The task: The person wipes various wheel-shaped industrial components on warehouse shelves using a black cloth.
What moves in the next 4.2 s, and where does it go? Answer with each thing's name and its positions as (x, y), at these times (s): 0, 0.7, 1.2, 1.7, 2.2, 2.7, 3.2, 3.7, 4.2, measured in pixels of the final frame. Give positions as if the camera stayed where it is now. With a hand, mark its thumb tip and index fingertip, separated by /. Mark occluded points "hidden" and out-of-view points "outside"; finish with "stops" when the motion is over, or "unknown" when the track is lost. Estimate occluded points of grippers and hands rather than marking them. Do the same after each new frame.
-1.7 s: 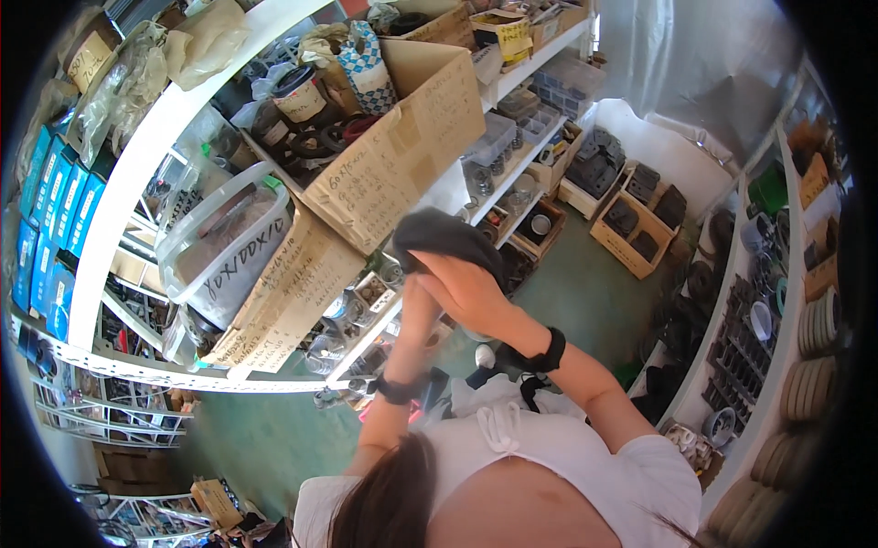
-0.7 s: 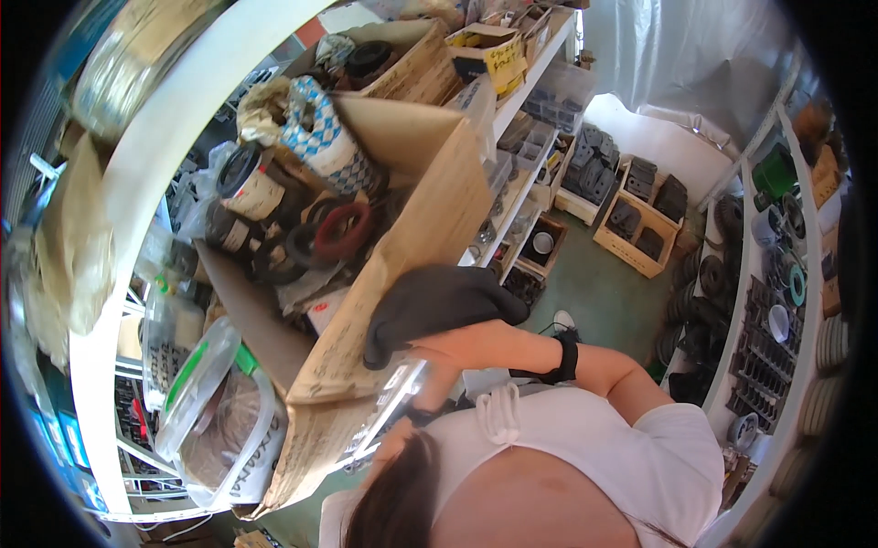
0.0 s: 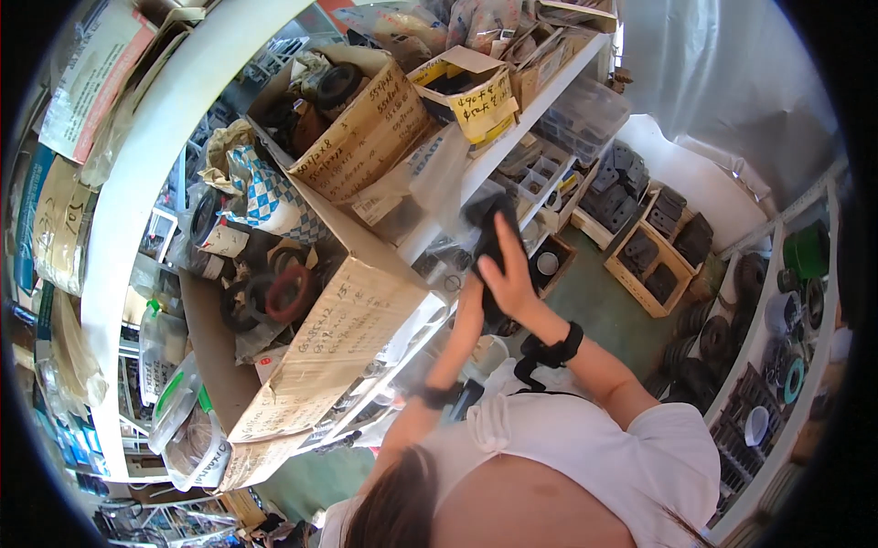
black cloth: (491, 247) (493, 249) (464, 255) (488, 259) (490, 273) (436, 264) (486, 190) (547, 153) (505, 215)
left hand: (472, 272)/(481, 262) (489, 251)/(488, 238) (477, 280)/(470, 267) unknown
right hand: (479, 263)/(495, 218) (473, 206)/(475, 180) (442, 249)/(437, 221) (440, 273)/(424, 251) (472, 228)/(461, 210) (437, 287)/(420, 266) (475, 204)/(483, 176) (549, 107)/(560, 83) (497, 198)/(492, 168)

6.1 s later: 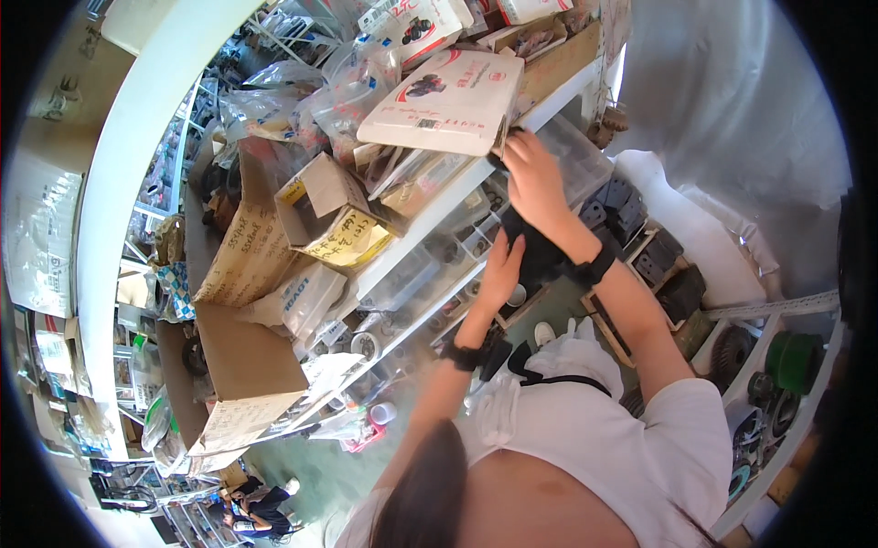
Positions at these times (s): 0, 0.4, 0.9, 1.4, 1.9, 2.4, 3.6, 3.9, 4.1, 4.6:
black cloth: (530, 236) (463, 258) (526, 213) (512, 210) (551, 155) (470, 230) (392, 351) (378, 363) (391, 351) (377, 359)
left hand: (521, 239)/(517, 226) (478, 276)/(478, 264) (525, 233)/(517, 222) (499, 227)/(494, 221) (544, 151)/(535, 155) (468, 251)/(455, 239) (388, 357)/(387, 348) (386, 385)/(385, 379) (397, 392)/(391, 381) (381, 425)/(365, 411)
right hand: (513, 172)/(498, 155) (453, 237)/(432, 222) (521, 171)/(508, 141) (510, 164)/(516, 137) (563, 91)/(578, 80) (478, 184)/(496, 157) (358, 309)/(383, 267) (344, 354)/(344, 318) (387, 362)/(381, 335) (401, 391)/(374, 349)

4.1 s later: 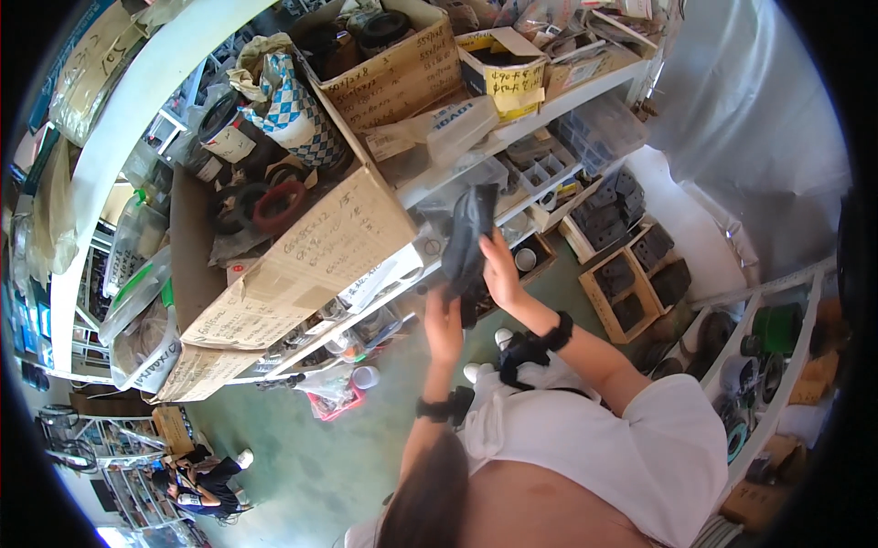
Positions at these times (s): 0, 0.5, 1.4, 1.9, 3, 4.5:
black cloth: (468, 244) (498, 215) (314, 382) (278, 398) (199, 430) (110, 358)
left hand: (453, 303)/(446, 290) (460, 318)/(454, 292) (328, 420)/(322, 407) (280, 412)/(274, 397) (199, 444)/(190, 394) (122, 362)/(121, 346)
right hand: (483, 239)/(469, 219) (535, 237)/(508, 195) (320, 376)/(309, 353) (287, 423)/(265, 382) (187, 428)/(180, 401) (95, 342)/(65, 345)

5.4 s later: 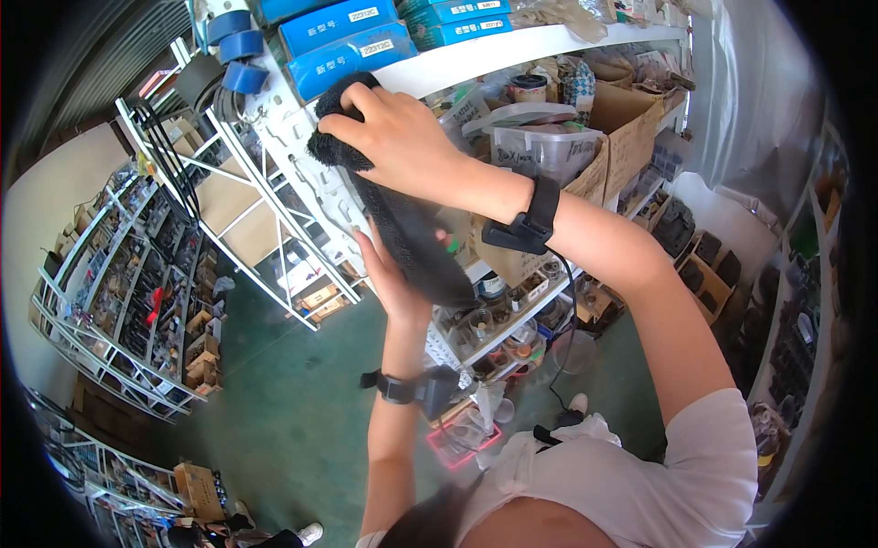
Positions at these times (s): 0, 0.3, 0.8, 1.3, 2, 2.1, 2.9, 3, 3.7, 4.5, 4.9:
black cloth: (388, 205) (428, 184) (496, 151) (510, 162) (472, 199) (490, 184) (585, 124) (593, 121) (570, 142) (636, 100) (635, 99)
left hand: (357, 235)/(401, 210) (410, 195)/(448, 192) (493, 163)/(501, 165) (492, 167)/(511, 181) (465, 213)/(498, 214) (478, 199)/(516, 198) (603, 130)/(614, 124) (608, 128)/(619, 126) (577, 168)/(595, 158) (649, 121)/(654, 119) (651, 120)/(649, 118)
right hand: (361, 159)/(336, 131) (396, 134)/(375, 109) (489, 95)/(483, 58) (506, 98)/(494, 64) (438, 138)/(408, 99) (451, 128)/(419, 96) (536, 75)/(519, 54) (551, 71)/(537, 52) (513, 91)/(489, 65) (611, 62)/(596, 39) (610, 67)/(600, 41)

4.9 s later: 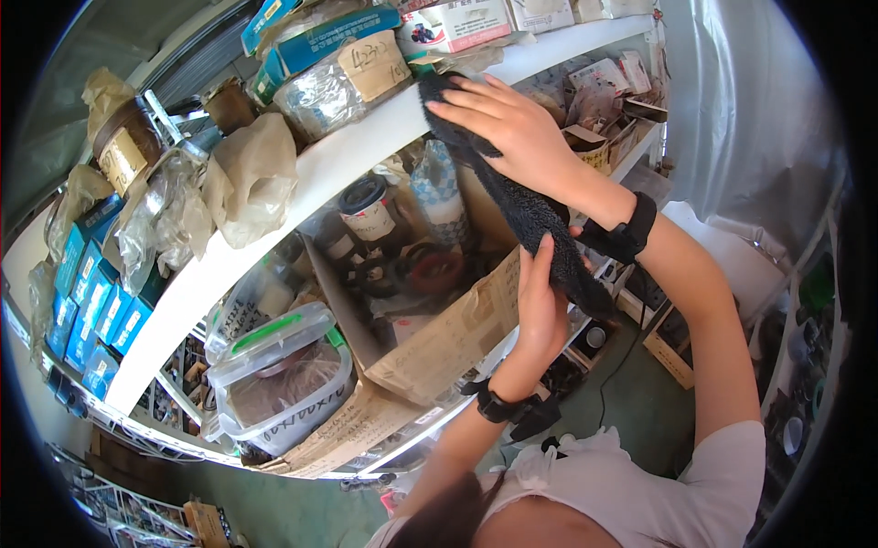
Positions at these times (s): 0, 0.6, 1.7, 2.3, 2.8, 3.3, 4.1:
black cloth: (519, 199) (625, 225) (516, 325) (425, 314) (314, 363) (446, 291) (590, 157)
left hand: (547, 238)/(554, 222) (590, 340)/(586, 306) (492, 359)/(455, 308) (391, 335)/(453, 312) (309, 368)/(336, 363) (464, 340)/(496, 328) (607, 194)/(605, 186)
right hand: (480, 138)/(437, 106) (652, 270)/(669, 144) (529, 347)/(495, 223) (379, 249)/(370, 200) (240, 273)/(215, 247) (386, 176)/(360, 157) (548, 60)/(553, 45)

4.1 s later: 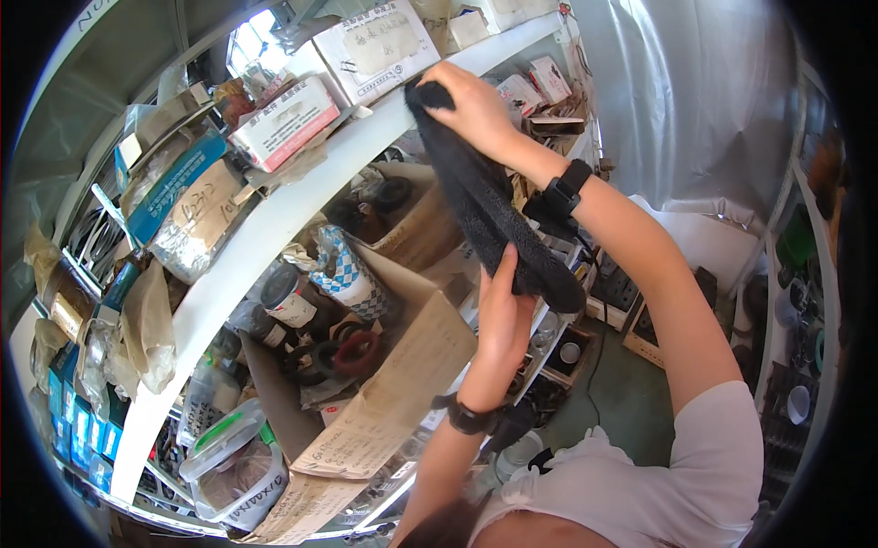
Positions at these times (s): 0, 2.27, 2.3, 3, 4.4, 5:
black cloth: (487, 208) (393, 527) (392, 530) outside outside (236, 530)
left hand: (509, 249)/(510, 235) (401, 537)/(383, 514) (399, 539)/(381, 516) outside outside (241, 542)/(237, 533)
right hand: (428, 107)/(429, 88) outside outside outside outside/(234, 541) (243, 533)/(233, 521)

